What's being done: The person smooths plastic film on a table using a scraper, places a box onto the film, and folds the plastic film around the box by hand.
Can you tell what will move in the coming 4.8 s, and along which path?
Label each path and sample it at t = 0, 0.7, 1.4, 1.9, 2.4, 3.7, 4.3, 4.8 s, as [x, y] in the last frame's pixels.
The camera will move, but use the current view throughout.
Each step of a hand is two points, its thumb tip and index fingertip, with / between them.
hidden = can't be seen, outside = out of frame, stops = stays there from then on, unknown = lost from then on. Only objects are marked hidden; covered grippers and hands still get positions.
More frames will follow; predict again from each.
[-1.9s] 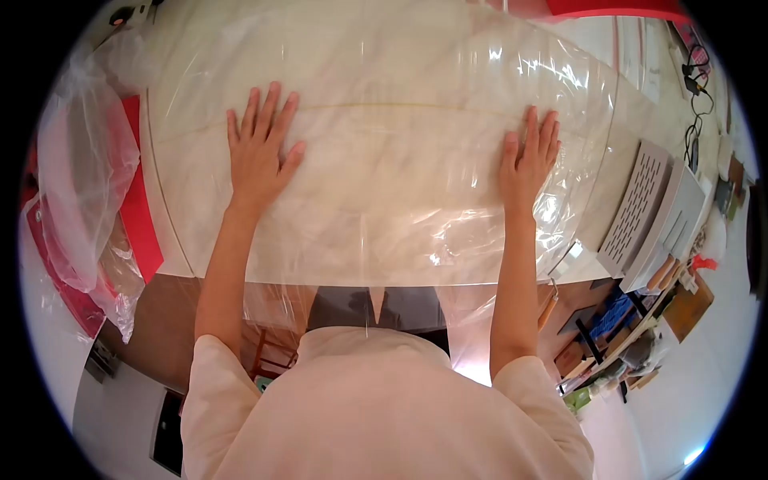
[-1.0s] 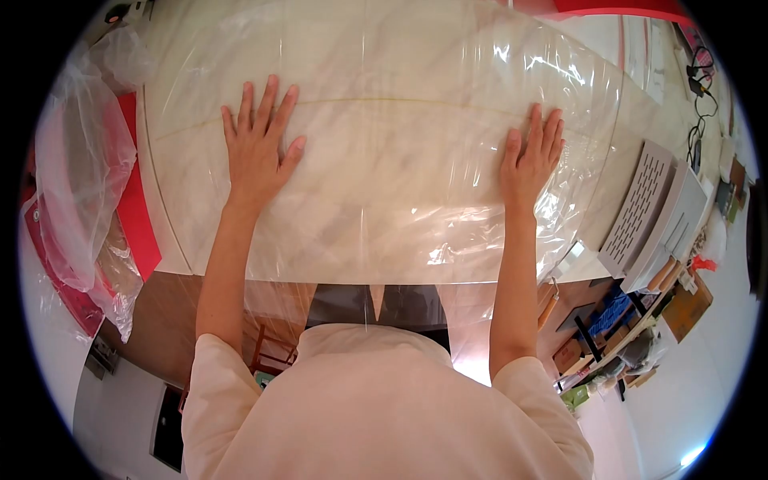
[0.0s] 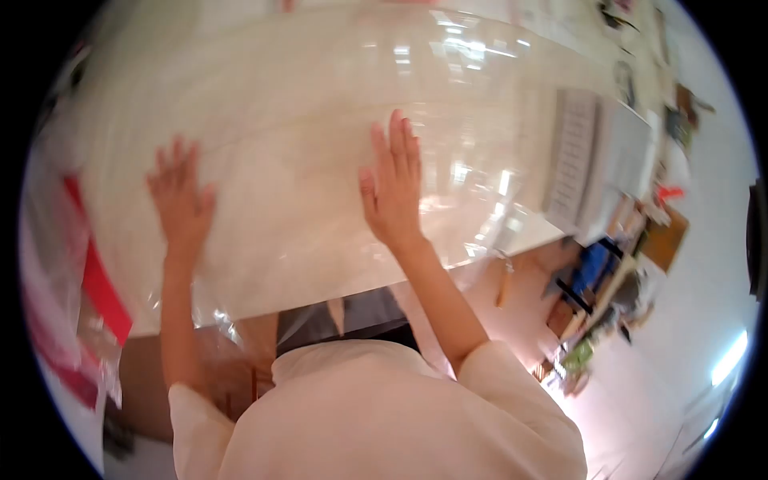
metal scraper with wooden handle: [619, 198] [616, 204] [455, 157] [404, 152] [389, 149] [437, 139] [634, 189] [623, 190]
right hand: [362, 170]/[377, 125] [629, 203]/[632, 207] [454, 187]/[464, 177] [401, 190]/[414, 175] [389, 190]/[402, 173] [431, 173]/[440, 162] [630, 204]/[629, 204] [421, 149]/[427, 116]

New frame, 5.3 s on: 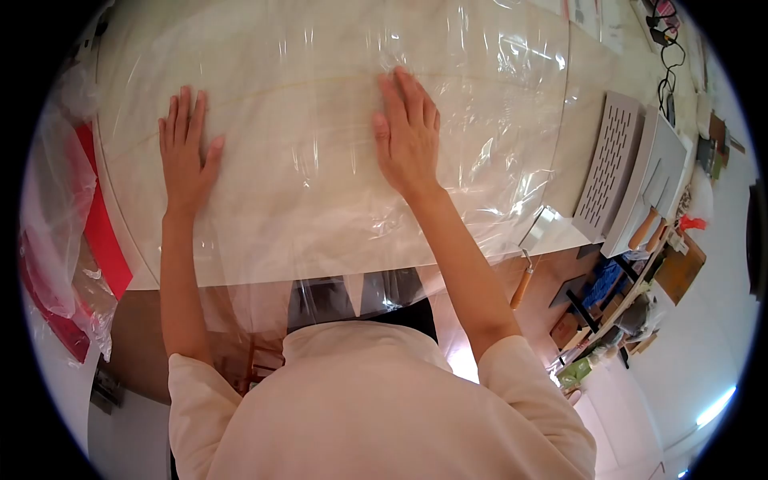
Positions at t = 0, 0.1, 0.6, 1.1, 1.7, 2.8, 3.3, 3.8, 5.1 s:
clear plastic film sheet: [336, 132] [336, 132] [315, 143] [340, 140] [336, 138] stops
left hand: [218, 134]/[202, 92] [212, 134]/[197, 93] [140, 168]/[122, 152] [141, 194]/[122, 180] [141, 196]/[123, 180] [141, 199]/[122, 184] [142, 204]/[122, 190] [147, 180]/[123, 153] [113, 190]/[110, 146]
right hand: [375, 117]/[385, 79] [371, 117]/[378, 79] [370, 117]/[386, 76] [533, 134]/[560, 128] [570, 113]/[584, 116] [452, 47]/[481, 13] unknown

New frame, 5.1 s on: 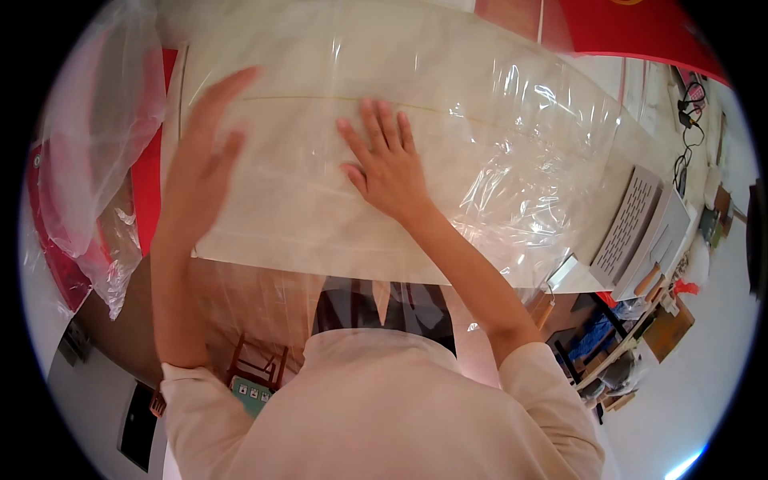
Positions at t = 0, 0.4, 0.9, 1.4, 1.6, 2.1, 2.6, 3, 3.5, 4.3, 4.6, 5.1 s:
metal scraper with wooden handle: [658, 262] [658, 262] [658, 262] [658, 262] [658, 262] [658, 262] [658, 262] [658, 262] [658, 262] [661, 253] [571, 188] [489, 173]
left hand: [242, 124]/[252, 75] [330, 160]/[323, 111] [292, 155]/[276, 112] stops

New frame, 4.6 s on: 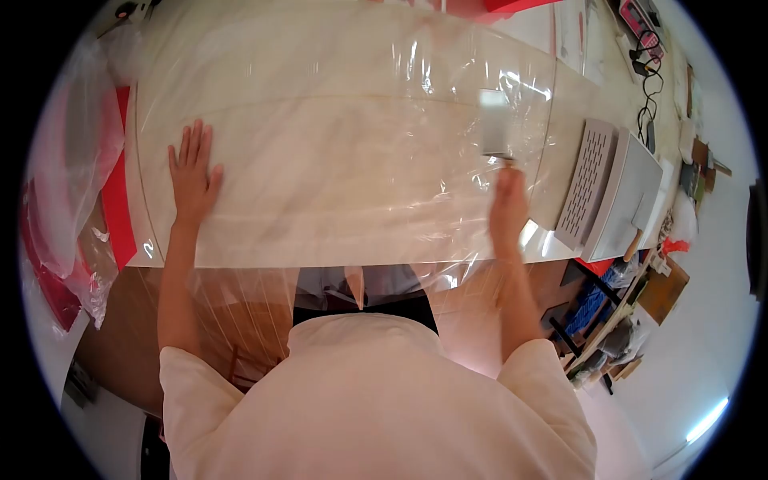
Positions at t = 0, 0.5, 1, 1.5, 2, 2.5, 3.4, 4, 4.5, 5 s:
metal scraper with wooden handle: [497, 144] [401, 143] [322, 140] [370, 114] [328, 103] [318, 101] [283, 104] [257, 107] [242, 110] [240, 110]
right hand: [505, 174]/[507, 174] [396, 173]/[406, 177] [323, 171]/[336, 171] [405, 140]/[404, 123] [367, 110]/[362, 100] [359, 108]/[352, 96] [325, 109]/[315, 94] [296, 110]/[288, 97] [279, 112]/[270, 100] [277, 111]/[265, 98]

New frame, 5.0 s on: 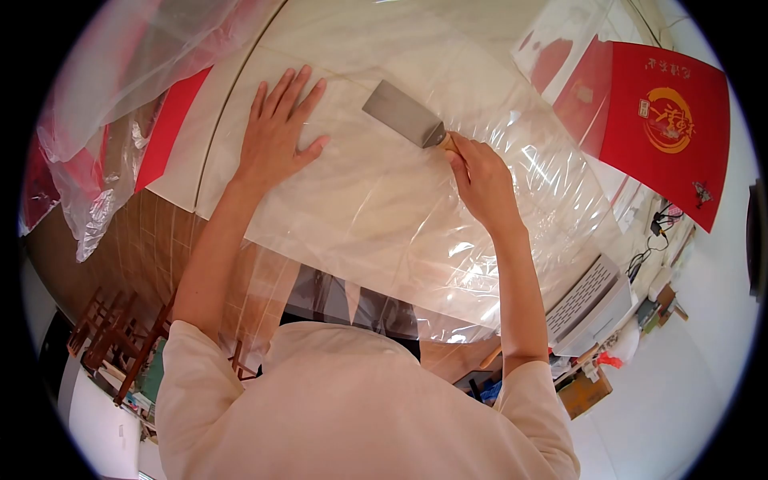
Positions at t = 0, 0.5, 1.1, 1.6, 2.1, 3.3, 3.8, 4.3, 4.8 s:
clear plastic film sheet: [402, 168] [402, 168] [402, 168] [402, 168] [402, 168] [402, 168] [402, 168] [402, 168] [416, 141]
metal scraper with wooden handle: [424, 128] [403, 113] [335, 79] [580, 203] [585, 351] stops
metal scraper with wooden handle: [494, 354] [494, 354] [494, 354] [494, 354] [494, 354] [547, 306] stops
left hand: [319, 137]/[324, 80] [319, 140]/[303, 73] [320, 142]/[261, 85] [307, 128]/[296, 79] [305, 115]/[317, 74] [450, 319]/[475, 301] [449, 329]/[473, 322] [262, 236]/[225, 218] [200, 222]/[226, 214]
right hand: [453, 155]/[449, 135] [431, 138]/[429, 120] [358, 95]/[366, 94] [578, 237]/[577, 226] [582, 357]/[575, 354] [536, 316]/[540, 315] [461, 349]/[483, 331] [494, 281]/[517, 273] [534, 298]/[533, 289]

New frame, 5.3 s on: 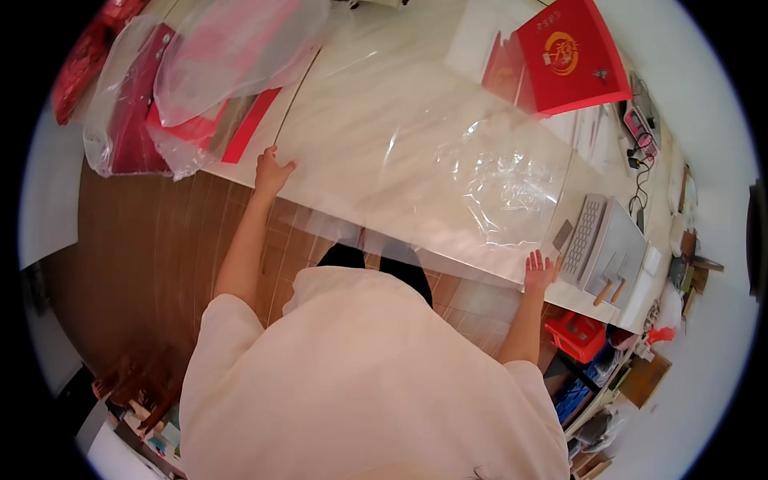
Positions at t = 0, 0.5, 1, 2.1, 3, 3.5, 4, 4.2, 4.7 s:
clear plastic film sheet: [420, 156] [417, 161] [416, 162] [421, 157] [421, 157] [408, 151] [428, 170] [464, 197] [501, 208]
red gift box with gold emblem: [570, 56] [570, 56] [570, 56] [597, 78] [502, 155] stops
left hand: [295, 161]/[273, 148] [295, 159]/[277, 150] [288, 166]/[258, 166] [320, 193]/[317, 166] [322, 130]/[299, 101] [324, 113]/[317, 106] [403, 68]/[408, 80] [474, 76]/[472, 89] [522, 74]/[531, 81]
right hand: [554, 260]/[546, 255] [527, 254]/[542, 248] [557, 205]/[570, 198] [646, 97]/[660, 89] [460, 167]/[503, 138] [345, 215]/[346, 209] [414, 254]/[417, 256] [439, 273]/[442, 275] [475, 302]/[465, 302]

